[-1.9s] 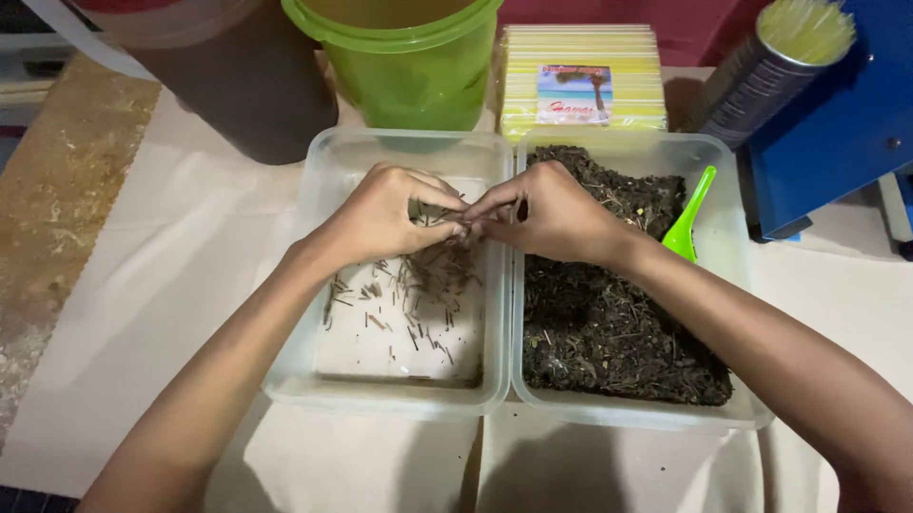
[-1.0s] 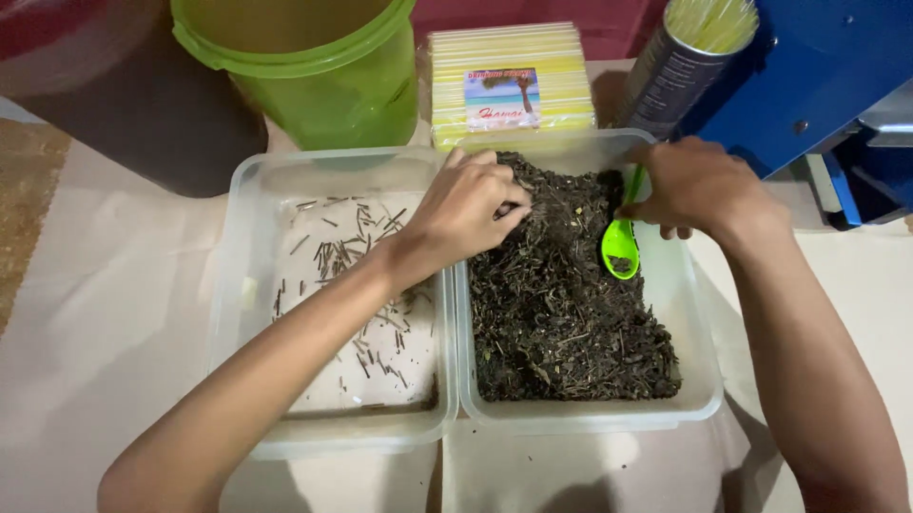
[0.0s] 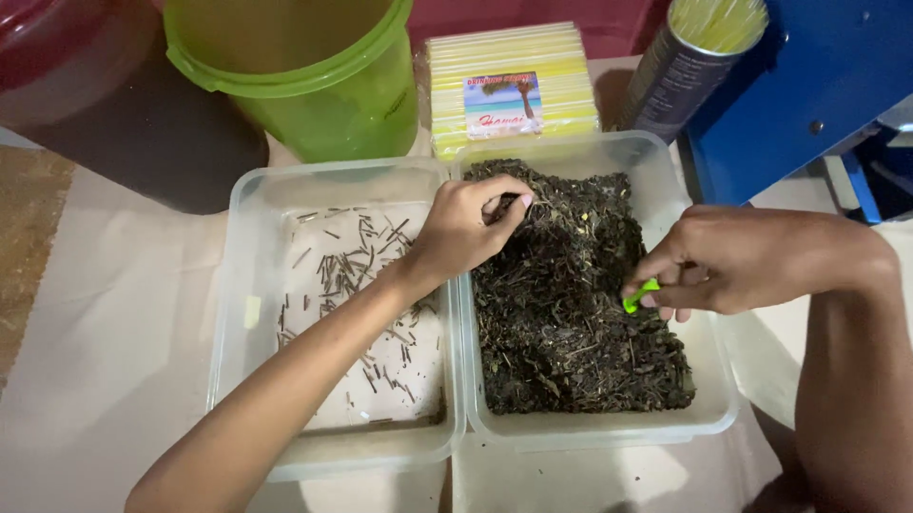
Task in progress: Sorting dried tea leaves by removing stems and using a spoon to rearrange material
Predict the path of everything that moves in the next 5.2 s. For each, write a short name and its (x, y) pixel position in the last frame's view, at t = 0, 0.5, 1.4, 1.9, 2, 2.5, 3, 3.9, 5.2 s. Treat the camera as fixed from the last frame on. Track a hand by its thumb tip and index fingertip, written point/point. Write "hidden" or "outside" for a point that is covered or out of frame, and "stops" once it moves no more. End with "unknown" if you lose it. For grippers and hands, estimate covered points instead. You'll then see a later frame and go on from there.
green plastic spoon: (641, 295) (643, 347) (543, 345) (547, 284) (555, 273) (530, 314) (543, 269) (596, 320) (636, 191)
left hand: (528, 200)/(535, 205) (528, 202)/(538, 198) (525, 194)/(535, 197) (517, 184)/(517, 199) (517, 184)/(514, 198) (518, 186)/(521, 198) (520, 186)/(521, 196) (519, 186)/(519, 196) (538, 208)/(538, 196)
right hand: (645, 312)/(632, 319) (662, 347)/(671, 349) (563, 354)/(566, 343) (569, 307)/(558, 307) (572, 292)/(594, 297) (537, 329)/(550, 318) (551, 294)/(581, 297) (603, 322)/(625, 319) (660, 182)/(659, 169)

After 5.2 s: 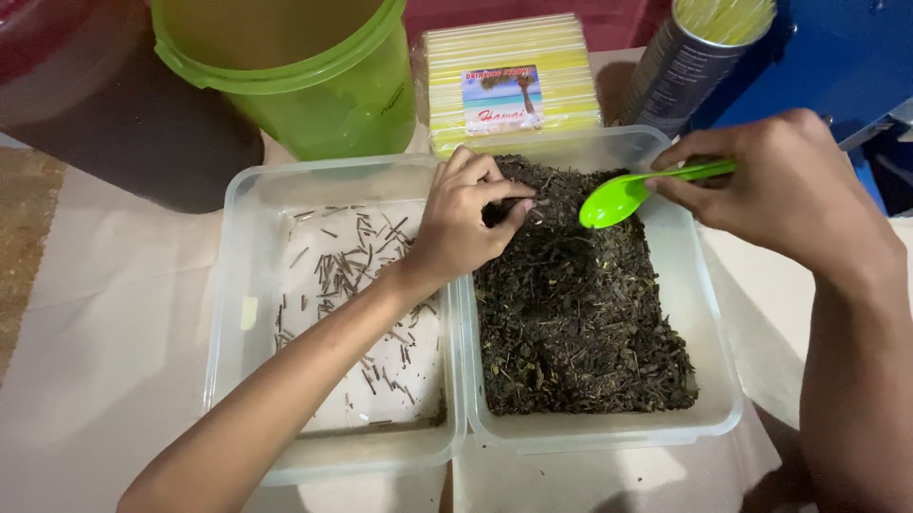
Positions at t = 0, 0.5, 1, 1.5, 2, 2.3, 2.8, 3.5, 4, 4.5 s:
green plastic spoon: (638, 188) (648, 154) (630, 175) (622, 216) (603, 233) (603, 225) (602, 212) (601, 191) (591, 192) (583, 196)
left hand: (537, 205)/(537, 193) (527, 195)/(534, 176) (527, 200)/(533, 183) (519, 193)/(528, 174) (520, 190)/(520, 185) (516, 191)/(524, 189) (515, 189)/(521, 190) (515, 187)/(521, 189) (510, 181)/(509, 189) (513, 182)/(514, 187)
right hand: (662, 177)/(661, 164) (656, 141)/(658, 129) (627, 177)/(635, 155) (626, 209)/(637, 204) (609, 229)/(622, 230) (598, 237)/(598, 242) (588, 230)/(569, 241) (611, 182)/(638, 201) (614, 179)/(621, 189) (619, 191)/(613, 190)

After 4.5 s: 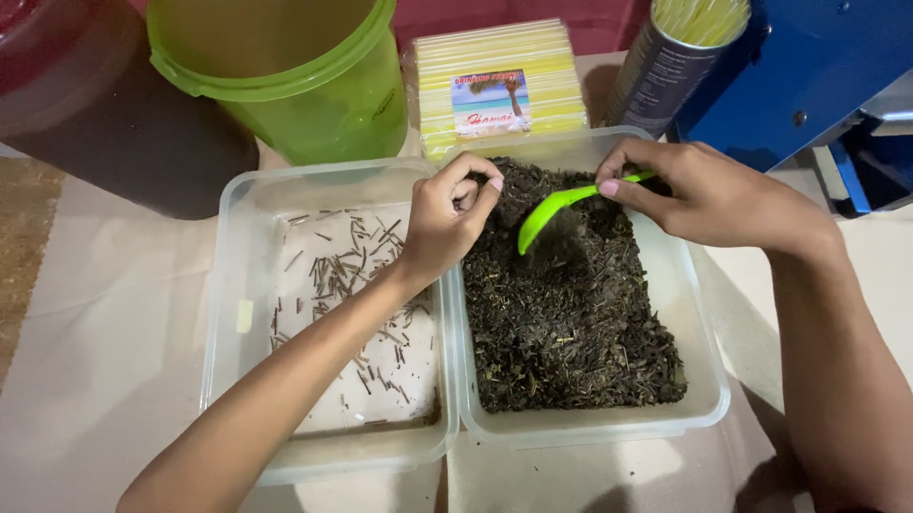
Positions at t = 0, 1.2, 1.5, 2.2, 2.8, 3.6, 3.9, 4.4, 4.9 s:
green plastic spoon: (571, 197) (641, 359) (622, 358) (572, 259) (607, 371) (536, 389) (525, 365) (540, 310) (571, 250)
left hand: (502, 184)/(502, 188) (503, 186)/(503, 189) (502, 186)/(500, 191) (503, 185)/(502, 192) (504, 188)/(505, 189) (500, 187)/(507, 187) (499, 186)/(508, 184) (494, 179)/(495, 183) (483, 180)/(485, 185)
right hand: (605, 191)/(599, 190) (644, 364)/(641, 350) (620, 358)/(619, 342) (584, 261)/(584, 251) (611, 371)/(604, 359) (553, 379)/(568, 378) (549, 344)/(573, 360) (567, 308)/(598, 326) (595, 246)/(587, 253)

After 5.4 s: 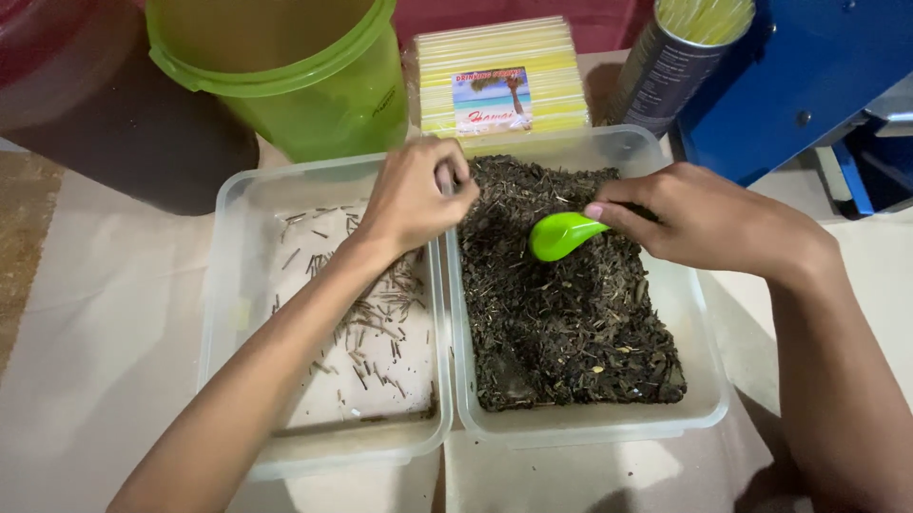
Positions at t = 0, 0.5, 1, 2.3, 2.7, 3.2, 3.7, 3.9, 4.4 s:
green plastic spoon: (578, 231) (581, 227) (592, 221) (629, 187) (629, 180) (604, 168) (614, 192) (606, 219) (601, 194)
left hand: (477, 194)/(467, 187) (456, 159)/(451, 177) (470, 198)/(469, 200) (495, 181)/(495, 179) (503, 193)/(515, 166) (476, 160)/(496, 141) (496, 175)/(503, 158) (486, 172)/(501, 158) (497, 174)/(506, 150)
right hand: (597, 215)/(604, 230) (603, 210)/(603, 219) (601, 221)/(605, 235) (663, 189)/(662, 171) (652, 160)/(651, 146) (625, 173)/(616, 151) (613, 193)/(617, 172) (592, 210)/(585, 166) (594, 165)/(594, 131)

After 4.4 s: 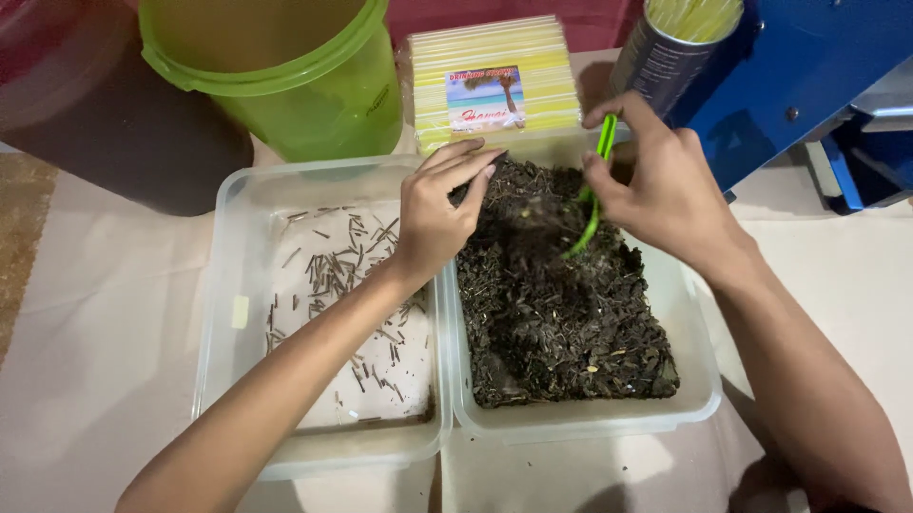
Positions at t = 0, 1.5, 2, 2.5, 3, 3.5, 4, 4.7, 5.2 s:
green plastic spoon: (595, 192) (588, 177) (571, 149) (607, 217) (609, 219) (609, 221) (610, 228) (606, 179) (619, 236)
left hand: (492, 173)/(501, 149) (473, 164)/(495, 154) (481, 167)/(485, 139) (478, 163)/(478, 155) (474, 165)/(484, 140) (472, 164)/(490, 161) (478, 171)/(501, 166) (479, 162)/(489, 164) (480, 161)/(488, 165)
right hand: (588, 163)/(588, 129) (578, 171)/(576, 149) (580, 144)/(599, 130) (598, 184)/(596, 158) (598, 175)/(608, 148) (599, 180)/(598, 153) (603, 195)/(586, 163) (600, 152)/(594, 123) (603, 205)/(601, 210)

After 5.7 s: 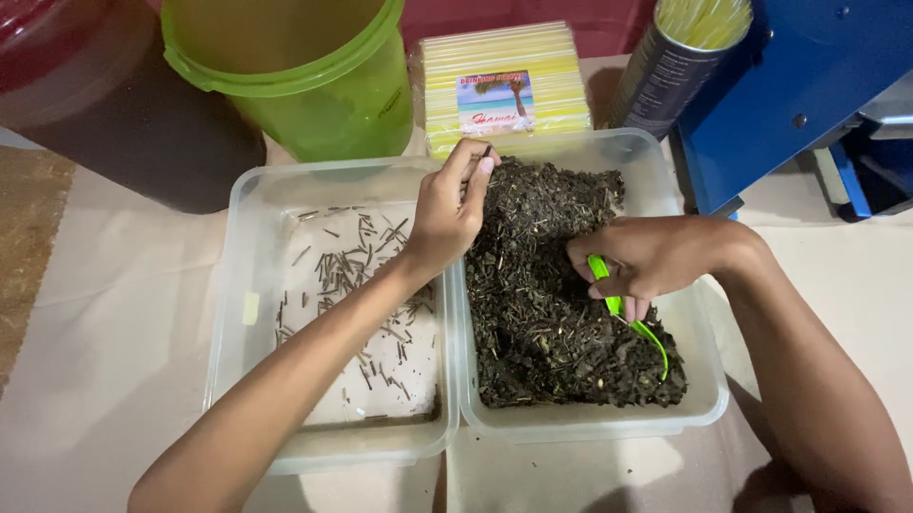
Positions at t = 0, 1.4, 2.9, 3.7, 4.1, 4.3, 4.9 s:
green plastic spoon: (628, 315) (586, 154) (600, 182) stops
dark tea stem: (486, 151) (485, 155) (527, 183) (463, 212) hidden hidden hidden
left hand: (492, 164)/(500, 166) (486, 167)/(504, 160) (518, 188)/(519, 174) (446, 215)/(446, 203) (383, 237)/(395, 208) (424, 245)/(427, 235) (487, 227)/(500, 224)
right hand: (593, 295)/(607, 288) (601, 130)/(609, 133) (549, 190)/(547, 190) (481, 220)/(478, 213) (438, 224)/(429, 218) (474, 233)/(463, 218) (503, 235)/(496, 227)

